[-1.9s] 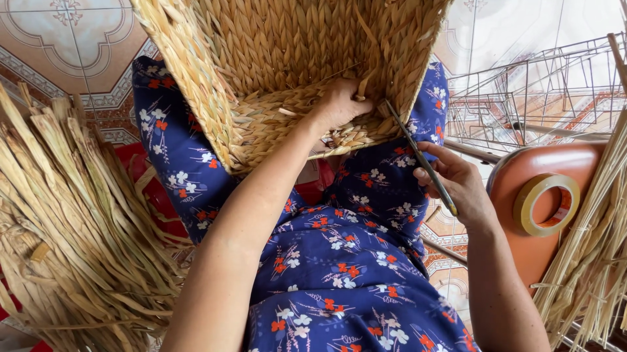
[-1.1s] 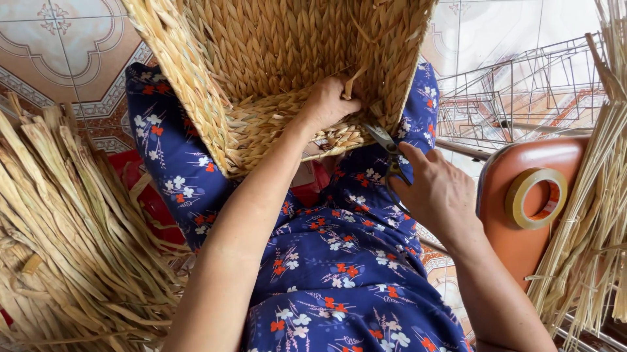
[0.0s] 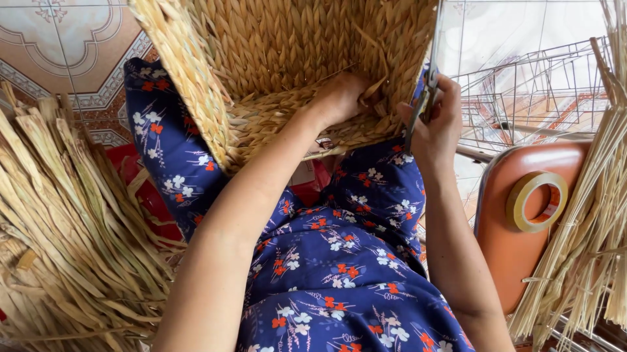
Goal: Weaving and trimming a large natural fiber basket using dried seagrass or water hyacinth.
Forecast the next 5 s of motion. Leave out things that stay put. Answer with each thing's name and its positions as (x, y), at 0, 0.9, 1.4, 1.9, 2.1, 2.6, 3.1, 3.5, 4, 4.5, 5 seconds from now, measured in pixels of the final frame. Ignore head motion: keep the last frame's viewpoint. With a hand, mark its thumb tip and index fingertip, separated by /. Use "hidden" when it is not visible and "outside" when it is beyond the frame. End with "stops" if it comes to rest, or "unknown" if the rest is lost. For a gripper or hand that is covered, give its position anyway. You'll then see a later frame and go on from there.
metal scissors: (424, 93) (410, 135) (396, 150) (388, 142) (395, 143) (377, 133) (376, 135) (368, 144) (369, 138) (343, 144) (359, 145)
small bunch of fiber offcuts: (370, 90) (359, 88) (355, 86) (335, 56) (331, 74) (344, 95) (265, 68) (256, 71) (286, 108) (294, 106) (293, 116)
left hand: (369, 100)/(370, 98) (365, 104)/(369, 93) (362, 103)/(352, 99) (344, 76)/(354, 47) (327, 97)/(324, 90) (345, 102)/(344, 95) (268, 79)/(264, 80) (257, 79)/(258, 78) (290, 123)/(279, 122) (300, 118)/(285, 115) (292, 143)/(282, 127)
right hand: (399, 105)/(427, 79) (409, 176)/(424, 126) (393, 177)/(411, 145) (387, 162)/(400, 144) (391, 177)/(405, 134) (380, 159)/(388, 126) (376, 159)/(385, 132) (369, 168)/(377, 143) (365, 170)/(377, 126) (346, 161)/(342, 133) (365, 181)/(357, 130)

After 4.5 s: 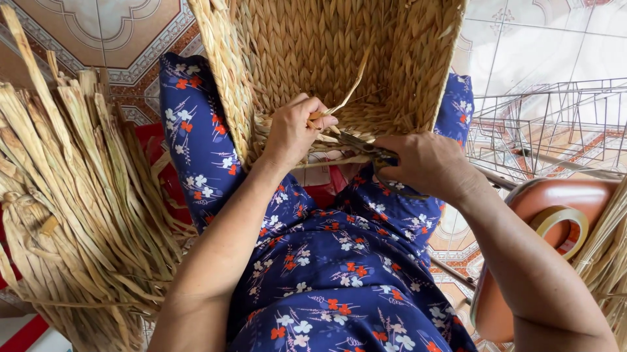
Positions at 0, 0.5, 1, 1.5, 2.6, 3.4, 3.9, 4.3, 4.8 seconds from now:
metal scissors: (376, 154) (393, 157) (382, 134) (370, 138) (372, 133) (367, 128) (361, 134) (349, 126) (326, 128)
small bunch of fiber offcuts: (331, 110) (330, 120) (328, 74) (336, 91) (339, 89) (349, 93) (325, 71) (330, 93) (315, 71)
left hand: (336, 122)/(321, 118) (324, 146)/(317, 130) (308, 76)/(305, 74) (328, 110)/(320, 105) (311, 105)/(312, 105) (318, 101)/(322, 101) (300, 83)/(301, 86) (295, 104)/(296, 107) (299, 86)/(290, 86)
right hand: (378, 171)/(377, 142) (395, 192)/(392, 142) (384, 167)/(390, 121) (373, 153)/(368, 126) (372, 161)/(380, 122) (366, 150)/(389, 131) (366, 148)/(362, 124) (343, 152)/(350, 118) (334, 139)/(327, 120)

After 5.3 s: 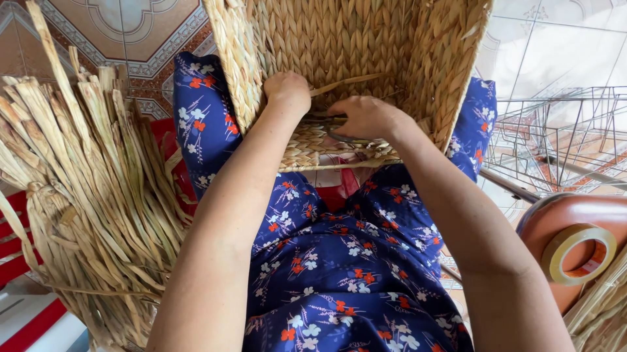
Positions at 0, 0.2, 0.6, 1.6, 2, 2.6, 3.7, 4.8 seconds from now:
large woven fiber basket: (348, 74) (347, 75) (344, 76) (353, 76) (354, 77) (357, 74) (353, 73) (360, 70)
metal scissors: (331, 121) (319, 118) (352, 121) (346, 133) (331, 138) (351, 139) (366, 140) (348, 186)
small bunch of fiber offcuts: (331, 86) (330, 87) (326, 72) (325, 106) (324, 101) hidden (305, 46) hidden
left hand: (298, 95)/(295, 90) (298, 96)/(293, 89) (301, 81)/(291, 77) (285, 111)/(290, 106) (290, 106)/(293, 103) (286, 125)/(287, 119) (300, 70)/(293, 70) (265, 143)/(261, 147)
right hand: (327, 144)/(331, 113) (315, 133)/(318, 114) (341, 137)/(345, 114) (345, 161)/(342, 124) (338, 146)/(326, 127) (357, 159)/(350, 128) (366, 163)/(367, 123) (354, 221)/(347, 169)

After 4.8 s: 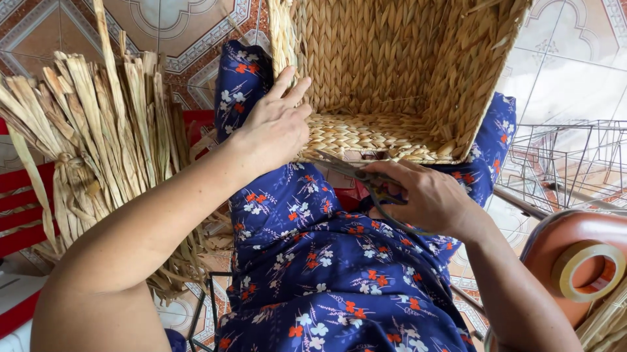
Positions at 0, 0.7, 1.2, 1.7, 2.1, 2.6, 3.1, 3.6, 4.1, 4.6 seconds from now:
large woven fiber basket: (390, 72) (393, 66) (384, 63) (359, 55) (365, 55) (374, 56) (362, 68) (358, 65) (354, 64) (366, 66)
metal scissors: (370, 181) (434, 133) (469, 149) (382, 196) (441, 191) (425, 164) (428, 171) (406, 172) (420, 171) (378, 166)
left hand: (291, 134)/(287, 137) (307, 63)/(292, 13) outside outside outside (384, 4)/outside unknown
right hand: (373, 215)/(370, 165) (425, 164)/(438, 130) (454, 135)/(474, 119) (376, 201)/(373, 186) (426, 202)/(439, 170) (416, 182)/(429, 151) (417, 185)/(436, 154) (399, 203)/(415, 163) (407, 200)/(420, 163) (379, 190)/(384, 152)

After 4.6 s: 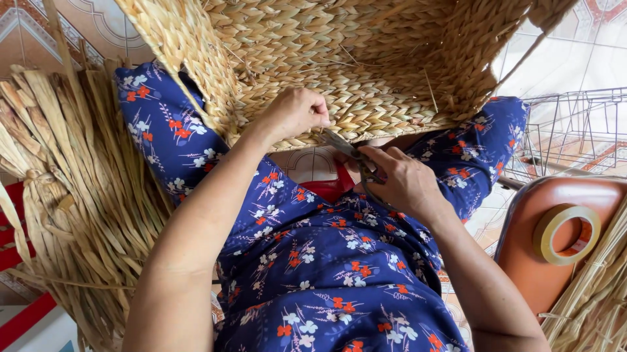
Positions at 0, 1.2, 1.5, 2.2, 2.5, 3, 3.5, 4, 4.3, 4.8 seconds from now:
large woven fiber basket: (338, 59) (342, 56) (343, 41) (337, 43) (335, 49) (332, 49) (331, 36) (330, 41) (324, 50) (322, 48)
metal scissors: (361, 160) (370, 155) (370, 149) (387, 135) (383, 123) (385, 109) (382, 98) (380, 98) (411, 96) (403, 85)
left hand: (328, 123)/(322, 123) (333, 107)/(329, 105) (313, 115)/(305, 111) (306, 80)/(316, 77) (338, 96)/(333, 95) (323, 46)/(327, 51) (350, 70)/(344, 70) (344, 46)/(336, 49) (363, 67)/(363, 62) (373, 42)/(371, 38)
right hand: (363, 185)/(365, 146) (377, 175)/(372, 144) (372, 180)/(379, 139) (384, 164)/(393, 125) (383, 150)/(388, 109) (385, 137)/(387, 102) (380, 123)/(387, 87) (382, 119)/(384, 88) (405, 118)/(418, 80) (400, 110)/(409, 74)

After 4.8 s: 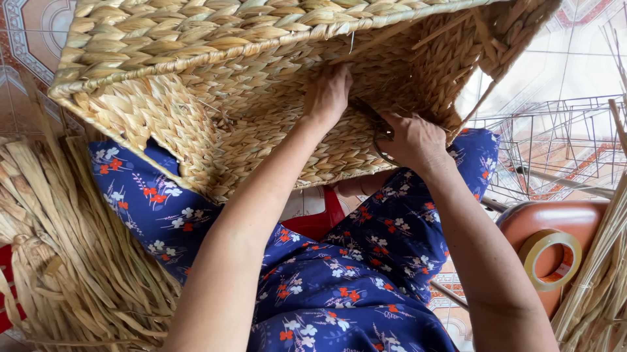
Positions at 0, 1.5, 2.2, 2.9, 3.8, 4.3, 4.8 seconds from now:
large woven fiber basket: (299, 86) (307, 85) (324, 82) (321, 82) (324, 80) stops
metal scissors: (377, 121) (382, 128) (307, 141) (300, 155) (290, 146) (288, 146) (269, 138)
left hand: (347, 77)/(345, 74) (326, 88)/(323, 91) (258, 113)/(261, 118) (239, 129)/(241, 128) (237, 111)/(233, 110) (229, 113)/(224, 111) (226, 107)/(229, 108)
right hand: (376, 145)/(382, 109) (381, 149)/(384, 117) (311, 161)/(310, 129) (308, 175)/(299, 140) (296, 165)/(293, 134) (290, 164)/(292, 132) (271, 153)/(268, 125)

